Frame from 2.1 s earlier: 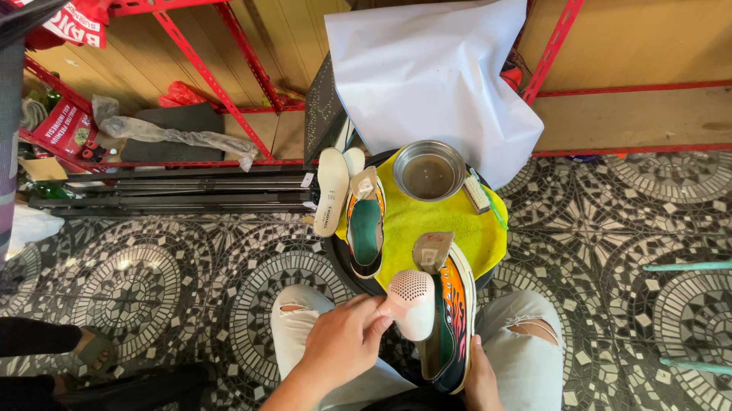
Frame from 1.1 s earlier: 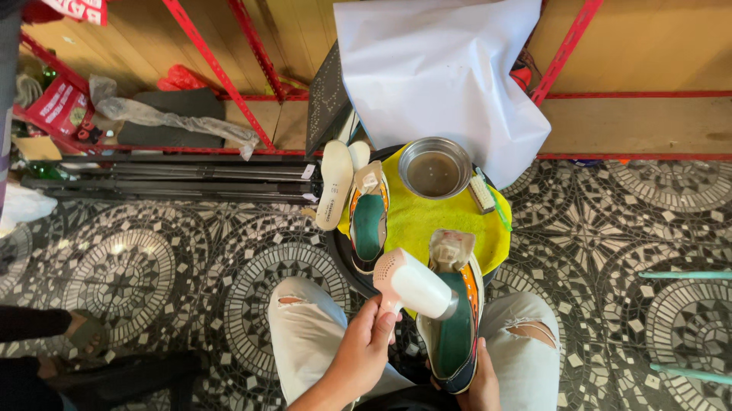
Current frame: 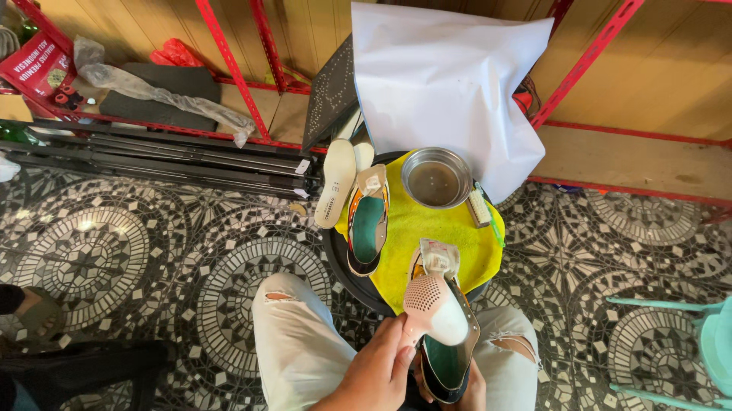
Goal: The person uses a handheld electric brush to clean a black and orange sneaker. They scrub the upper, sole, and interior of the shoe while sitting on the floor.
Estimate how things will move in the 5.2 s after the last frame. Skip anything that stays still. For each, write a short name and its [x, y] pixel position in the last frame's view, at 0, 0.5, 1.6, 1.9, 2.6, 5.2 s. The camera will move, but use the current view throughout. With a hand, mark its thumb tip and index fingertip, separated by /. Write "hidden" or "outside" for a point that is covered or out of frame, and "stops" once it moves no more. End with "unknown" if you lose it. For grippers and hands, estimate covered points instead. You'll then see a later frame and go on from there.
pink and white hair dryer: [432, 308] [429, 299] [447, 323] [439, 318] [458, 338] [462, 347]
black and orange flame sneaker: [445, 333] [443, 332] [457, 311] [503, 307] [544, 322] hidden
left hand: [410, 347]/[412, 316] [408, 342]/[406, 304] [414, 358]/[423, 328] [407, 354]/[415, 320] [413, 374]/[431, 328] [414, 379]/[436, 332]
right hand: [458, 344]/[420, 355] [454, 345]/[419, 357] [472, 350]/[454, 341] [512, 345]/[497, 319] [528, 365]/[529, 351] unknown

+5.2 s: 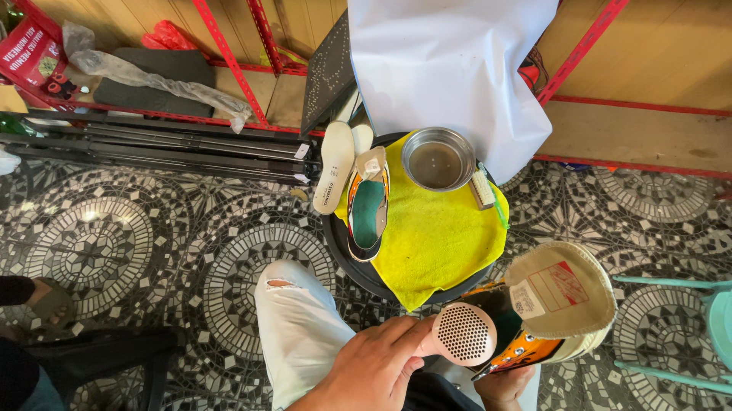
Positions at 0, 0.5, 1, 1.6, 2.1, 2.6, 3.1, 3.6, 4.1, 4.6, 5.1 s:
pink and white hair dryer: [461, 335] [461, 336] [459, 332] [459, 333] [463, 342] [467, 355] [465, 348] [462, 346] [453, 346] [445, 325] [435, 334]
black and orange flame sneaker: hidden hidden [546, 321] [554, 325] [555, 322] [556, 319] [540, 314] [522, 312] [498, 322] [486, 306] [458, 296]
left hand: [412, 367]/[434, 320] [413, 369]/[436, 320] [416, 362]/[432, 321] [418, 362]/[430, 324] [411, 371]/[436, 325] [417, 371]/[442, 328] [412, 370]/[439, 326] [408, 371]/[436, 328] [408, 371]/[436, 330] [401, 354]/[417, 314] [381, 337]/[410, 306]

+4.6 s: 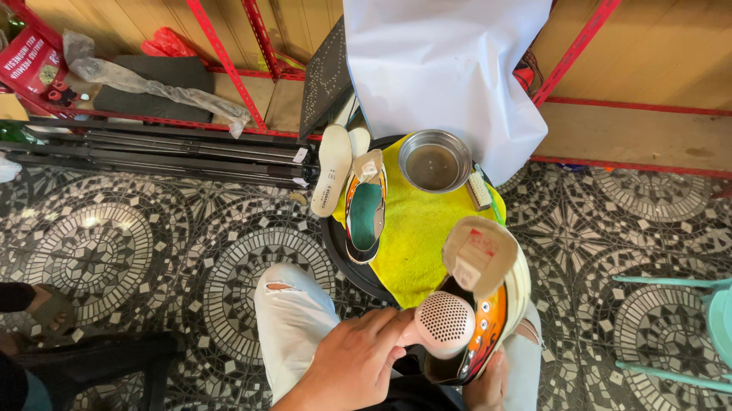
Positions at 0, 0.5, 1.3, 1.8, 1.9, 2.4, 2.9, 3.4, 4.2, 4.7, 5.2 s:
pink and white hair dryer: [443, 324] [432, 333] [420, 296] [417, 294] [423, 327] [426, 343] [428, 353] [425, 355] [415, 318] [416, 352] [423, 358]
black and orange flame sneaker: [484, 306] [456, 297] [448, 301] [444, 302] [445, 299] [439, 298] [436, 296] [434, 297] [438, 297] [446, 300] [458, 298]
left hand: [399, 354]/[414, 314] [379, 337]/[407, 306] [373, 310]/[394, 280] [372, 308]/[395, 278] [366, 328]/[396, 316] [368, 334]/[386, 342] [370, 339]/[419, 330] [365, 335]/[415, 333] [363, 308]/[400, 296] [360, 338]/[406, 325] [364, 334]/[407, 336]
right hand: [500, 354]/[479, 317] [485, 339]/[467, 323] [481, 336]/[461, 329] [477, 334]/[457, 326] [475, 332]/[452, 326] [473, 332]/[457, 326] [471, 332]/[455, 326] [470, 331]/[455, 323] [469, 333]/[460, 326] [479, 339]/[466, 322] [492, 348]/[483, 327]

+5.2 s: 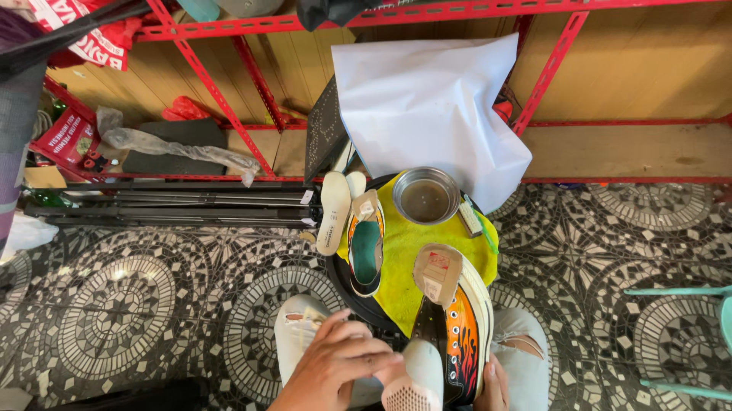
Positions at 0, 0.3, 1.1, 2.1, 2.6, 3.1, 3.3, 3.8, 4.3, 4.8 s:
pink and white hair dryer: [414, 379] [410, 358] [411, 346] [411, 328] [410, 329] [413, 331] [404, 303] [402, 288] [397, 284] [398, 275]
black and orange flame sneaker: [455, 323] [460, 318] [455, 304] [455, 305] [453, 306] [453, 307] [454, 308] [459, 306] [445, 312] [445, 311]
left hand: [362, 361]/[399, 360] [344, 350]/[392, 336] [353, 340]/[396, 321] [366, 326]/[395, 308] [367, 328]/[397, 307] [369, 335]/[398, 308] [376, 315]/[388, 291] [377, 313]/[390, 302] [382, 318]/[380, 297] [385, 309]/[381, 288]
right hand: [490, 369]/[482, 350] [493, 361]/[482, 344] [467, 361]/[494, 353] [472, 351]/[482, 339] [472, 349]/[484, 343] [470, 356]/[479, 342] [479, 346]/[462, 329] [486, 335]/[467, 321] [465, 330]/[426, 334] [463, 331]/[425, 337]

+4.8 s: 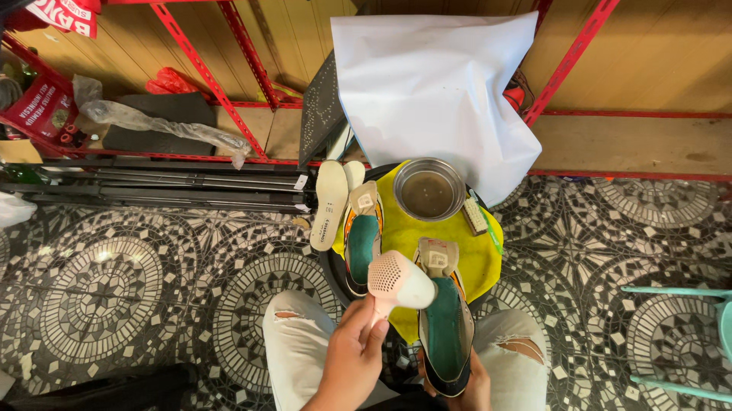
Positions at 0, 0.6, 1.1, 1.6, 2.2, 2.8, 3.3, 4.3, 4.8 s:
pink and white hair dryer: [398, 283] [402, 286] [403, 288] [418, 313] [414, 353] [401, 340] [404, 356] [401, 350] [397, 341]
black and orange flame sneaker: [445, 317] [440, 323] [431, 338] [424, 346] [421, 358] [411, 363] stops
left hand: [383, 322]/[379, 297] [383, 323]/[385, 297] [377, 325]/[385, 296] [379, 336]/[401, 302] [362, 336]/[405, 327] [348, 332]/[395, 317] [345, 341]/[398, 329] [348, 342]/[391, 331] [349, 339]/[386, 325]
right hand: [464, 339]/[423, 344] [460, 343]/[417, 349] [450, 353]/[417, 362] [443, 358]/[411, 364] [438, 367]/[415, 389] [435, 385]/[419, 388] [430, 373]/[412, 394] [429, 371]/[409, 390] [435, 368]/[407, 391]

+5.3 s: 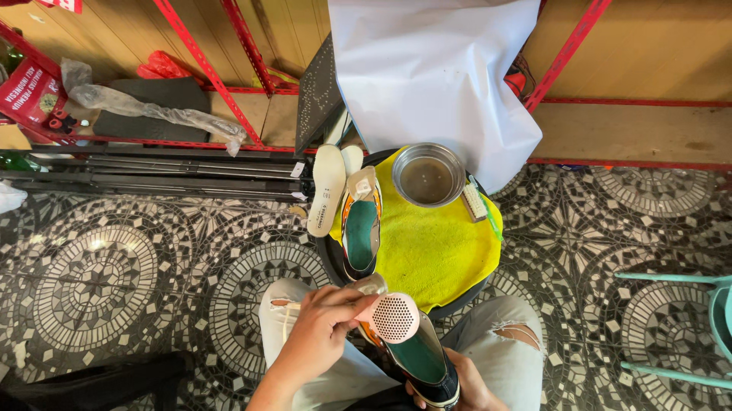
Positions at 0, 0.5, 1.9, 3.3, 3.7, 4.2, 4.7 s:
pink and white hair dryer: [393, 316] [382, 312] [380, 300] [377, 297] [370, 294] [372, 302] [371, 302]
black and orange flame sneaker: [409, 346] [431, 331] [499, 303] [488, 295] [483, 293] [479, 297] [480, 301]
left hand: [355, 319]/[382, 298] [349, 326]/[366, 310] [353, 330]/[362, 309] [355, 329]/[358, 304] [350, 330]/[355, 312] stops
right hand: [431, 348]/[403, 372] [459, 332]/[424, 367] [478, 309]/[483, 299] [491, 315]/[483, 292] [490, 307]/[478, 294] [487, 297]/[484, 284] [490, 300]/[482, 290]

